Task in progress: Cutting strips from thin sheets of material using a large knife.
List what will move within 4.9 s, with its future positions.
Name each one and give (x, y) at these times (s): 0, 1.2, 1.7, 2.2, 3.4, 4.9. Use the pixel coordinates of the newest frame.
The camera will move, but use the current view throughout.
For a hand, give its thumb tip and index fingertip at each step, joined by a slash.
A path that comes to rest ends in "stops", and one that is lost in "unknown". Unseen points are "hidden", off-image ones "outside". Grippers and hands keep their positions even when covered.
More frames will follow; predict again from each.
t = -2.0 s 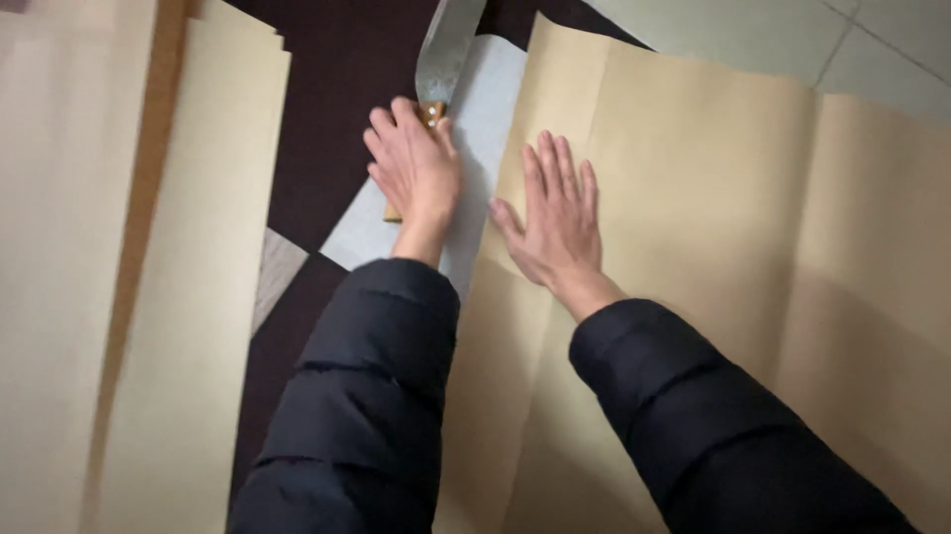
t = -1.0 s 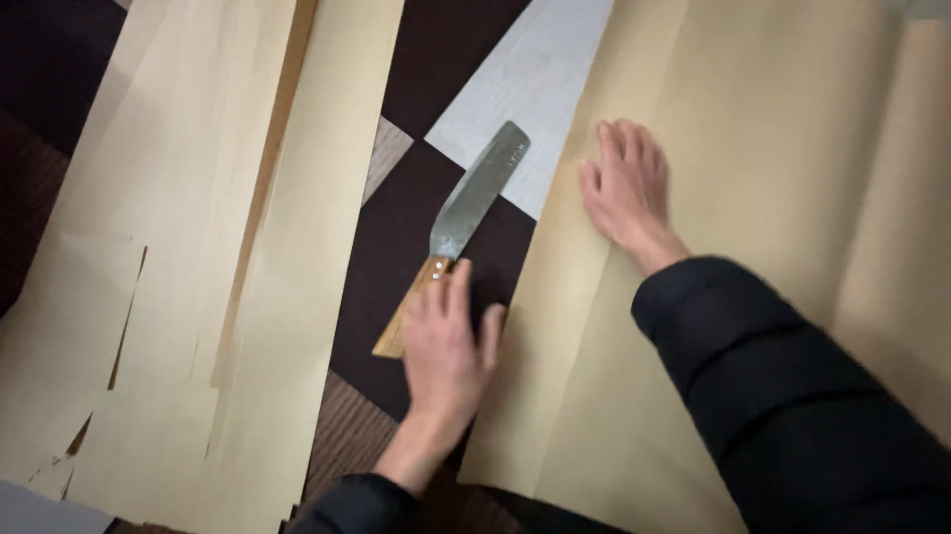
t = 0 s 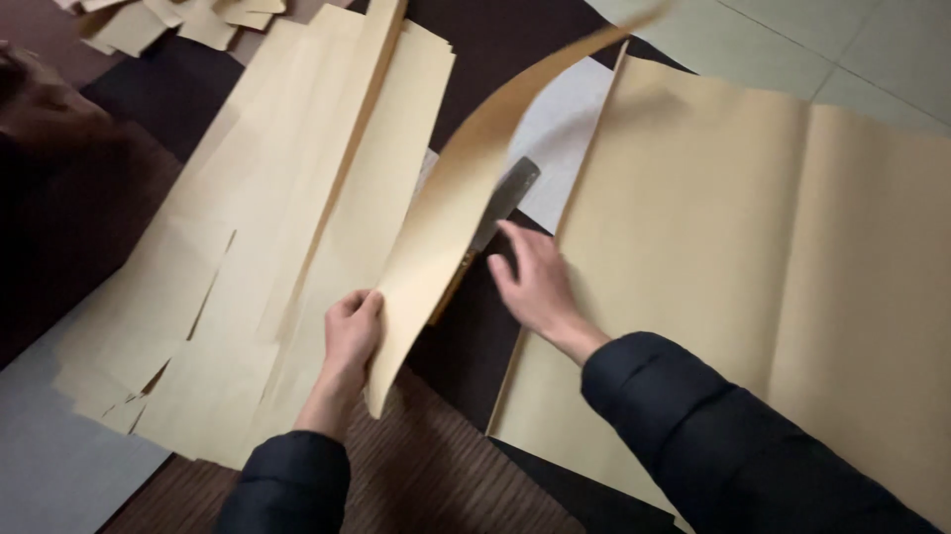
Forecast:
long tan paper strip: (453, 200) (360, 249) (374, 235) (362, 282) stops
large tan paper sheet: (750, 289) (750, 289) (750, 289) (750, 289) (769, 317) (759, 356)
left hand: (375, 299)/(383, 299) (335, 346)/(319, 323) (388, 333)/(373, 310) (507, 321)/(484, 283) (575, 387)/(566, 339) (520, 443)/(540, 391)
right hand: (495, 259)/(500, 223) (416, 299)/(412, 262) (449, 300)/(448, 264) (604, 318)/(620, 273) (562, 322)/(576, 337) (583, 416)/(600, 428)

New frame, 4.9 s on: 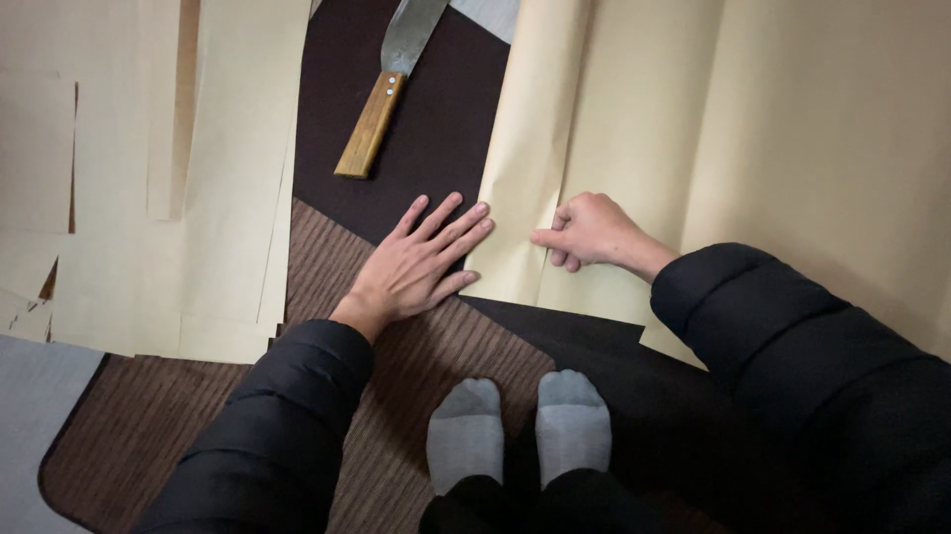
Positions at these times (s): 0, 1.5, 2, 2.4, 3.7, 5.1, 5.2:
large tan paper sheet: (721, 156) (712, 162) (715, 135) (693, 103) (686, 106) (688, 118) (692, 117)
left hand: (474, 277)/(490, 220) (478, 281)/(494, 225) (477, 283)/(487, 227) (474, 283)/(485, 230) (457, 299)/(477, 249) (457, 246)/(489, 202) (436, 282)/(478, 239)
right hand: (539, 243)/(557, 253) (545, 247)/(561, 256) (533, 240)/(568, 244) (485, 247)/(468, 207) (497, 197)/(472, 161) (495, 174)/(485, 131) (493, 175)/(484, 134)

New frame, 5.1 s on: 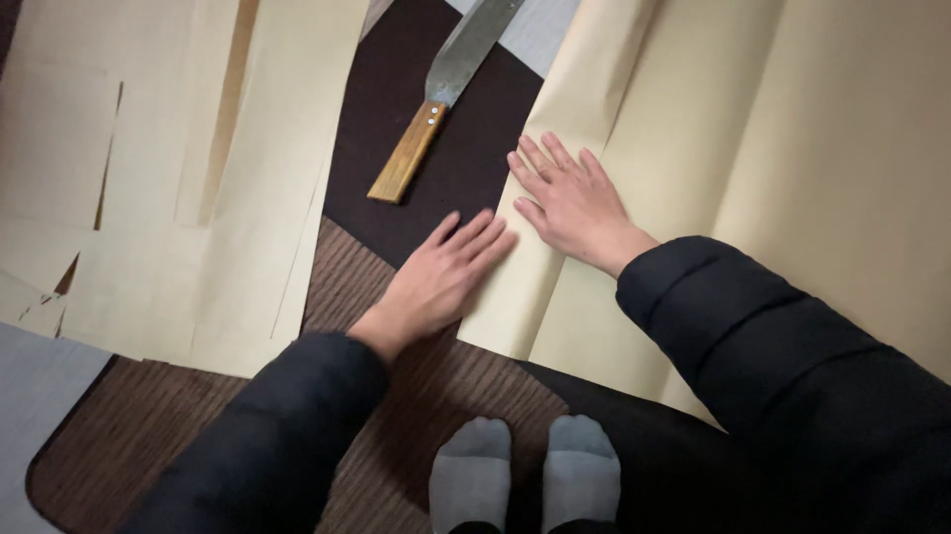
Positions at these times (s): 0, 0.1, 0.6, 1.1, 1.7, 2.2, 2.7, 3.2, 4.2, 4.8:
large tan paper sheet: (731, 178) (738, 179) (753, 157) (749, 91) (731, 9) outside outside outside outside outside
left hand: (477, 271)/(512, 231) (453, 305)/(498, 266) (453, 350)/(482, 327) (496, 245)/(515, 199) (501, 221)/(515, 186) (540, 115)/(546, 66) (539, 103)/(541, 56) (540, 103)/(543, 56) (540, 118)/(544, 72) (543, 108)/(548, 62)
right hand: (519, 202)/(512, 158) (517, 203)/(511, 161) (515, 211)/(511, 162) (525, 167)/(506, 131) (548, 47)/(547, 8) (549, 42)/(548, 4) outside outside outside outside

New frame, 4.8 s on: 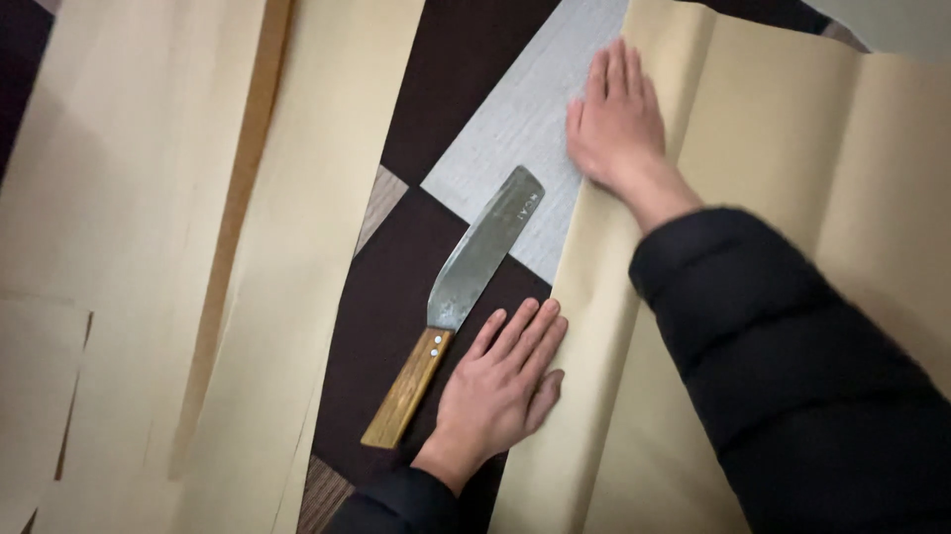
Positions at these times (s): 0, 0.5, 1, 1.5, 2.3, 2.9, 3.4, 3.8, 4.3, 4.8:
large knife with wooden handle: (450, 306) (450, 306) (450, 306) (450, 306) (450, 306) (450, 306) (416, 360) (384, 532) outside outside
large tan paper sheet: (788, 237) (788, 361) (783, 389) (731, 415) stops
left hand: (560, 375)/(562, 314) (543, 379)/(545, 331) (511, 532)/(521, 481) (486, 456)/(503, 413) outside outside/(456, 528) (406, 440)/(372, 382) outside outside outside
right hand: (577, 100)/(604, 50) (516, 315)/(538, 267) (511, 339)/(528, 280) (518, 426)/(524, 362) (515, 415)/(520, 352) (515, 418)/(519, 354) (515, 418)/(521, 354) (520, 415)/(525, 350) (525, 415)/(531, 352) (519, 426)/(532, 355)

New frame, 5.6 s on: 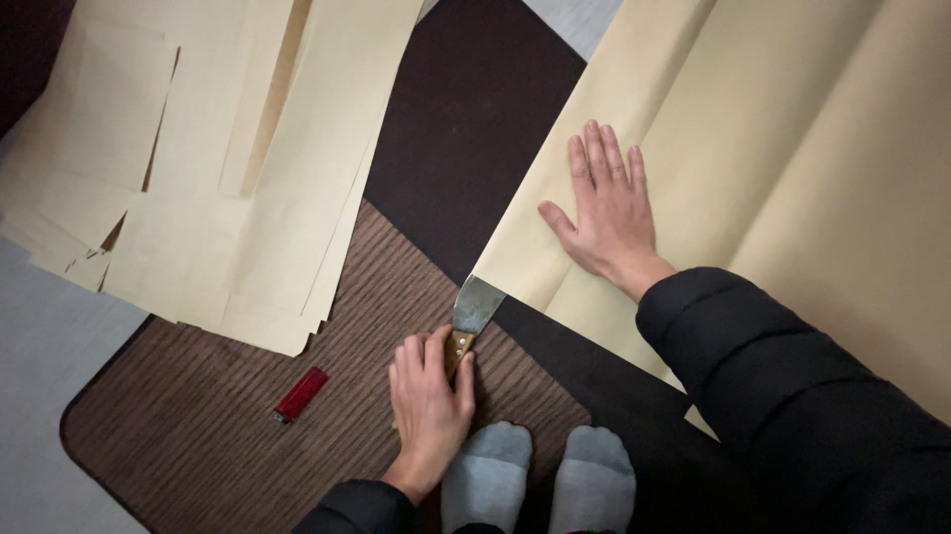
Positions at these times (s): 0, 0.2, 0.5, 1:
large knife with wooden handle: (471, 314) (467, 317) (462, 323) (457, 328)
left hand: (468, 356)/(447, 328) (462, 362)/(441, 331) (457, 365)/(437, 337) (454, 368)/(431, 340)

